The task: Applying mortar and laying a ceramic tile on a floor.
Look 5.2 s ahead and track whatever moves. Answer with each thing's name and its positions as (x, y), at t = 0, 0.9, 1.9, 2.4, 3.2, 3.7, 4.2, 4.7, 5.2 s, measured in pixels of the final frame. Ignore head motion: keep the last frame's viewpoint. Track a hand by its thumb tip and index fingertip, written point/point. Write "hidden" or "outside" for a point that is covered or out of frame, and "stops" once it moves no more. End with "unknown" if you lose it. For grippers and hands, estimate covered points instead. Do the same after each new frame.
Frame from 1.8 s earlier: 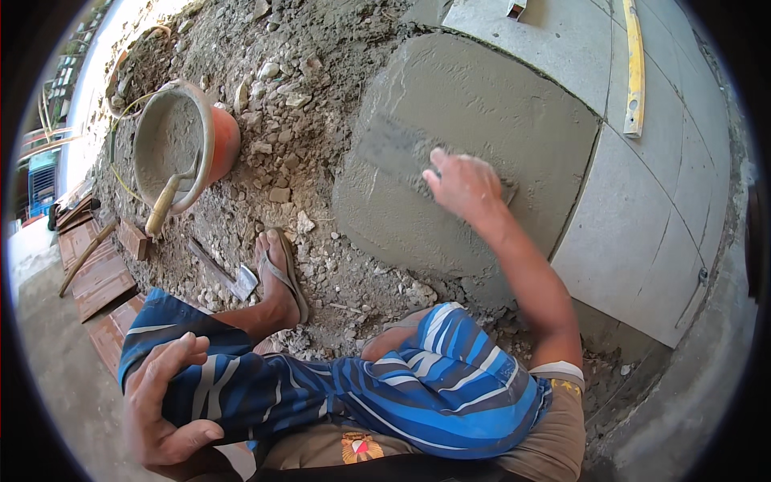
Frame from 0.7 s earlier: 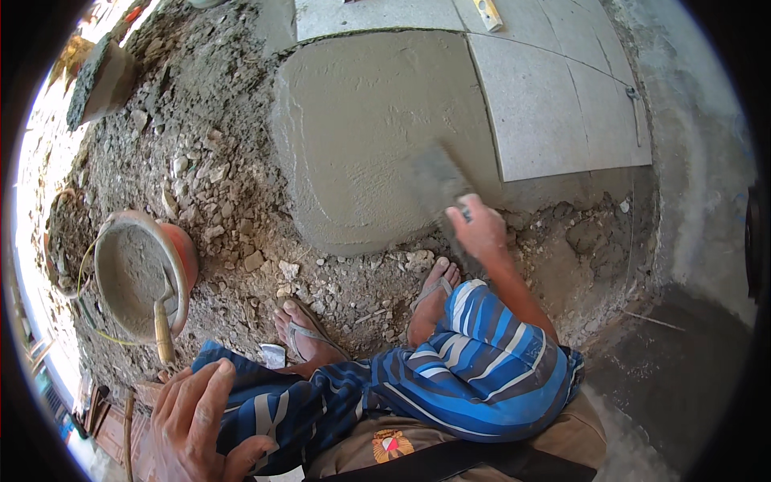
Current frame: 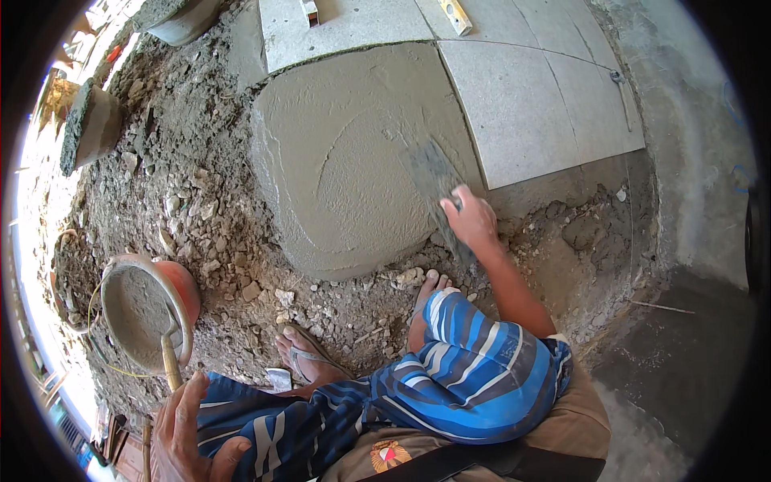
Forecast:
rectangular finishing float: (446, 196) (442, 206) (373, 252) (407, 230) (360, 272) (445, 185) (415, 168) (406, 136) (399, 196)
left hand: (232, 437)/(197, 376) (265, 443)/(200, 370) (267, 459)/(204, 390) (256, 451)/(190, 379) (252, 441)/(209, 381) (256, 444)/(203, 379) (247, 453)/(202, 393) (250, 459)/(202, 403) (298, 473)/(228, 408)
right hand: (445, 202)/(457, 195) (437, 214)/(450, 205) (376, 263)/(385, 250) (414, 245)/(424, 238) (364, 278)/(376, 268) (439, 186)/(452, 178) (416, 170)/(428, 161) (405, 133)/(418, 122) (402, 174)/(401, 190)

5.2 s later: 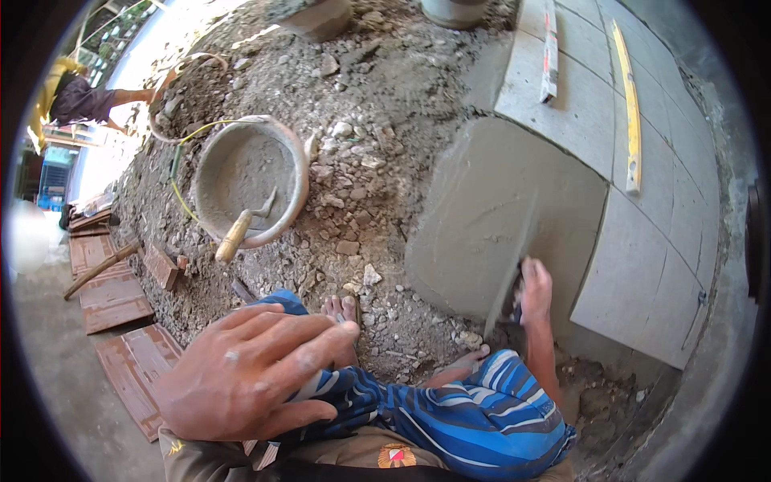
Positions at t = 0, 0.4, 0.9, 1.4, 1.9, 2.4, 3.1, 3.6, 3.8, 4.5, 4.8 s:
rectangular finishing float: (516, 275) (547, 291) (587, 314) hidden hidden hidden hidden hidden hidden hidden hidden
wooden-handled trowel: (247, 217) (247, 217) (247, 217) (281, 215) (299, 195) (354, 203) (512, 185) (525, 186) (545, 200) (584, 219) (575, 240)
left hand: (337, 418)/(345, 324) (207, 204)/(187, 157) (212, 194)/(219, 183) (228, 186)/(231, 173) (232, 186)/(233, 173) (210, 204)/(224, 191) (201, 206)/(217, 194) (199, 206)/(214, 194) stops
right hand: (530, 262)/(520, 272) (550, 362)/(546, 368) (564, 311)/(573, 304) (277, 222)/(300, 218) (317, 217)/(333, 206) (353, 241)/(370, 232) (494, 195)/(499, 203) (509, 194)/(511, 203) (529, 208)/(531, 216) (572, 223)/(571, 229) (563, 247)/(560, 253)

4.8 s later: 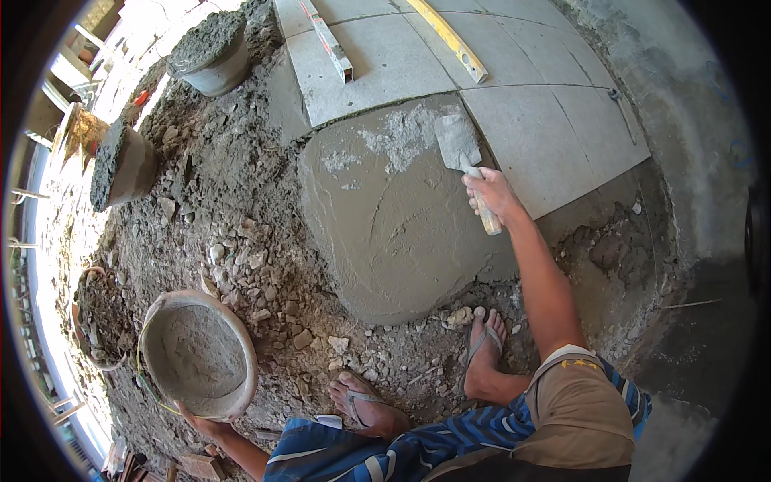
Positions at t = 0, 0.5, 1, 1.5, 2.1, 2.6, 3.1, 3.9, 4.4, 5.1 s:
wooden-handled trowel: (467, 166) (428, 226) (404, 240) (468, 267) (501, 229) (493, 204) (448, 128) (449, 147) (394, 151) (429, 153)
right hand: (465, 179)/(468, 185) (435, 246)/(441, 247) (420, 267)/(431, 265) (486, 300)/(489, 295) (509, 246)/(510, 249) (498, 226)/(499, 227) (449, 152)/(458, 142) (444, 172)/(456, 161) (395, 172)/(404, 162) (417, 180)/(431, 167)

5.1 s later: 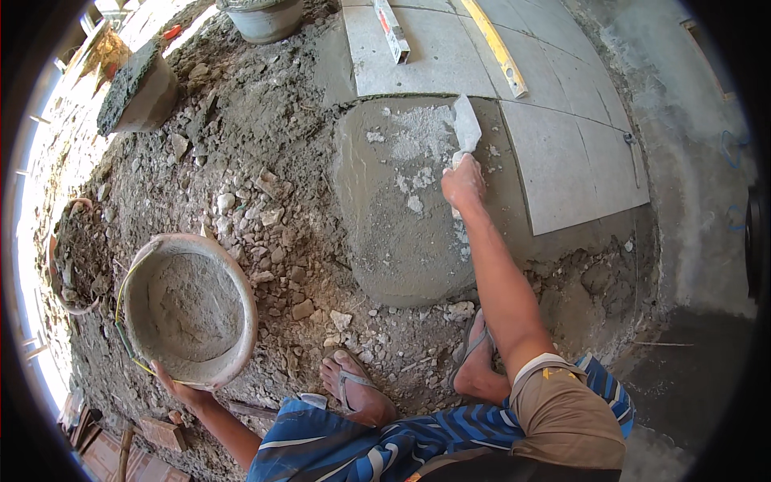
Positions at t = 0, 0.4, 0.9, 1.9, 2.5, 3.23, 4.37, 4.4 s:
wooden-handled trowel: (464, 149) (413, 144) (424, 166) (426, 150) (428, 203) (441, 207) (388, 276) (404, 278)
right hand: (448, 172)/(462, 163) (401, 169)/(416, 159) (403, 187)/(420, 180) (414, 178)/(430, 157) (439, 243)/(440, 216) (441, 244)/(450, 224) (411, 307)/(410, 294) (428, 307)/(427, 294)

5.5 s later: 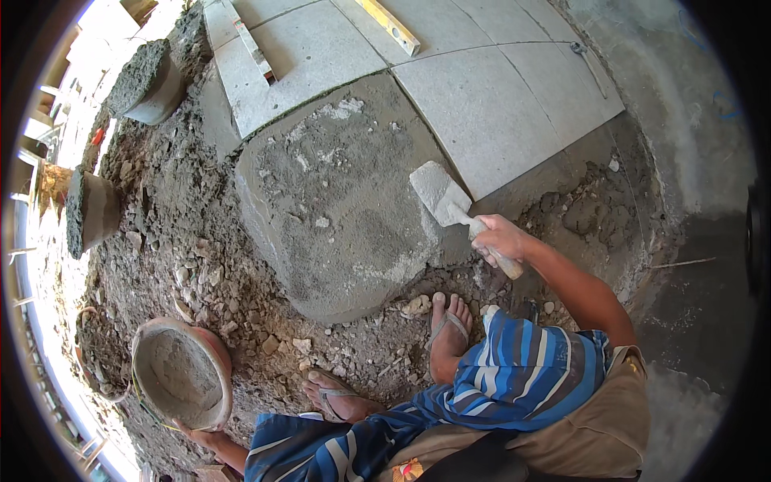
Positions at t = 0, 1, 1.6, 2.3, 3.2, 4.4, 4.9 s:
wooden-handled trowel: (464, 218) (447, 161) (326, 165) (495, 260) (187, 387) stops
left hand: (441, 291)/(460, 290) (176, 424)/(177, 407) (180, 423)/(180, 406) (181, 422)/(180, 405) outside outside outside
right hand: (475, 243)/(475, 240) (455, 185)/(455, 182) (340, 185)/(343, 182) (502, 289)/(500, 281) (179, 370)/(177, 335) (245, 269)/(232, 257) (241, 274)/(228, 261)

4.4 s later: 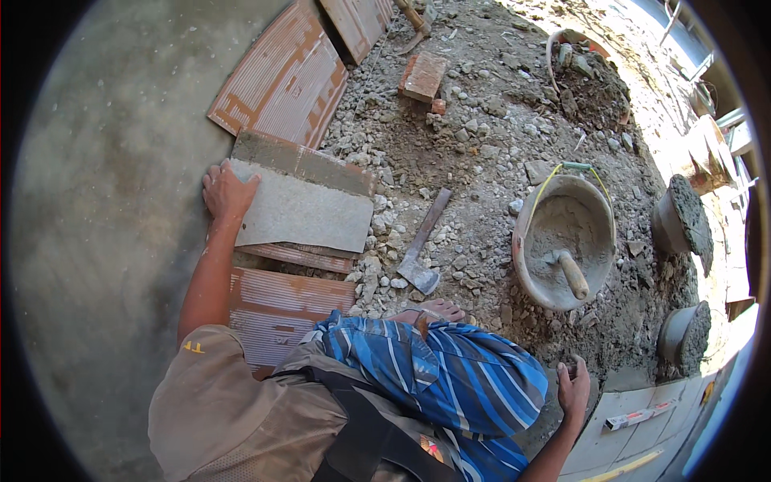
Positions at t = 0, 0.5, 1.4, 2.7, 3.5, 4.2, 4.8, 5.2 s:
full square ceramic tile: (283, 84) (283, 84) (283, 84) outside outside (532, 440) (530, 426) (527, 429)
cut gray tile piece with mortar strip: (302, 202) (304, 201) (313, 216) (313, 216) (313, 216) hidden hidden hidden
left hand: (254, 178)/(225, 164) (262, 172)/(228, 164) (250, 158)/(217, 131) outside (597, 467)/(620, 424) (569, 399)/(565, 377) (559, 392)/(557, 368) (557, 395)/(556, 370)
right hand: (562, 367)/(573, 356) (563, 367)/(574, 356) (569, 357)/(579, 349) (656, 376)/(654, 361) outside outside/(493, 474) (478, 469)/(490, 455) (477, 469)/(488, 456)

